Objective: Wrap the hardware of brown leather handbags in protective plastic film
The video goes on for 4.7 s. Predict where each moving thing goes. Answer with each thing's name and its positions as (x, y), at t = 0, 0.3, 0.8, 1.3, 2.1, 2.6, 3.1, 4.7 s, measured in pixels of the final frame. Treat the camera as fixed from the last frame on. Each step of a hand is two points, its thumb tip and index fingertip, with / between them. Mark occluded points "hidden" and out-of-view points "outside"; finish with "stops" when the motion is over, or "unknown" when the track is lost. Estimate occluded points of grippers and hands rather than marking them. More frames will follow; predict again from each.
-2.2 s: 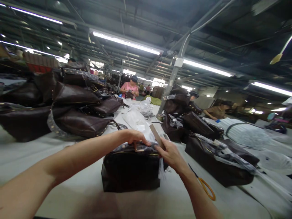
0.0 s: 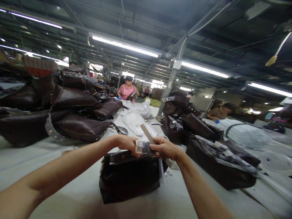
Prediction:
brown and white paper strip: (155, 144) (153, 145) (152, 149) (151, 149) (169, 150) (157, 197) (143, 177) (146, 153)
left hand: (138, 159)/(140, 154) (139, 156)/(139, 153) (139, 156)/(145, 156) unknown
right hand: (148, 147)/(151, 149) (147, 149)/(150, 150) (146, 155)/(146, 149) (146, 156)/(147, 153) (158, 143)/(158, 151) (150, 178)/(148, 185) (140, 162)/(141, 158) (155, 160)/(149, 155)

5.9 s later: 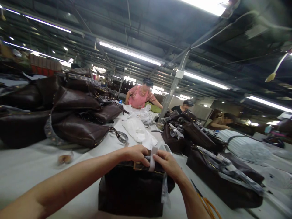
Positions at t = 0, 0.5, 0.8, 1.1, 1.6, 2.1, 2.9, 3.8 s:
left hand: (148, 167)/(147, 163) (148, 166)/(149, 163) (149, 164)/(148, 162) (150, 163)/(145, 159) (150, 162)/(145, 158) (150, 163)/(149, 160) (152, 159)/(150, 159) unknown
right hand: (152, 155)/(150, 158) (150, 154)/(149, 156) (152, 151)/(151, 152) (154, 151)/(153, 151) (155, 151)/(154, 151) (151, 154)/(150, 146) (153, 149)/(151, 153) (152, 149)/(151, 154)

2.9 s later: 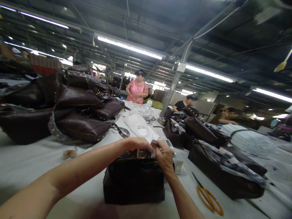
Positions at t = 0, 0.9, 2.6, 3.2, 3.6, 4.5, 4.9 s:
dark brown leather handbag: (135, 179) (136, 179) (137, 176) (137, 174) (138, 174) (138, 164) (137, 170)
right hand: (155, 143)/(153, 147) (154, 143)/(152, 148) (155, 156)/(154, 146) (155, 153)/(154, 149) (161, 150)/(160, 146) (175, 151)/(177, 152) unknown

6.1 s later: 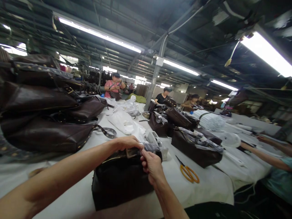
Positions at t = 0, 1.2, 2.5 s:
dark brown leather handbag: (122, 178) (125, 179) (128, 181)
left hand: (146, 149)/(140, 151) (145, 147)/(141, 149) (111, 158)/(109, 147)
right hand: (142, 149)/(143, 156) (141, 152)/(145, 156) (173, 158)/(171, 152)

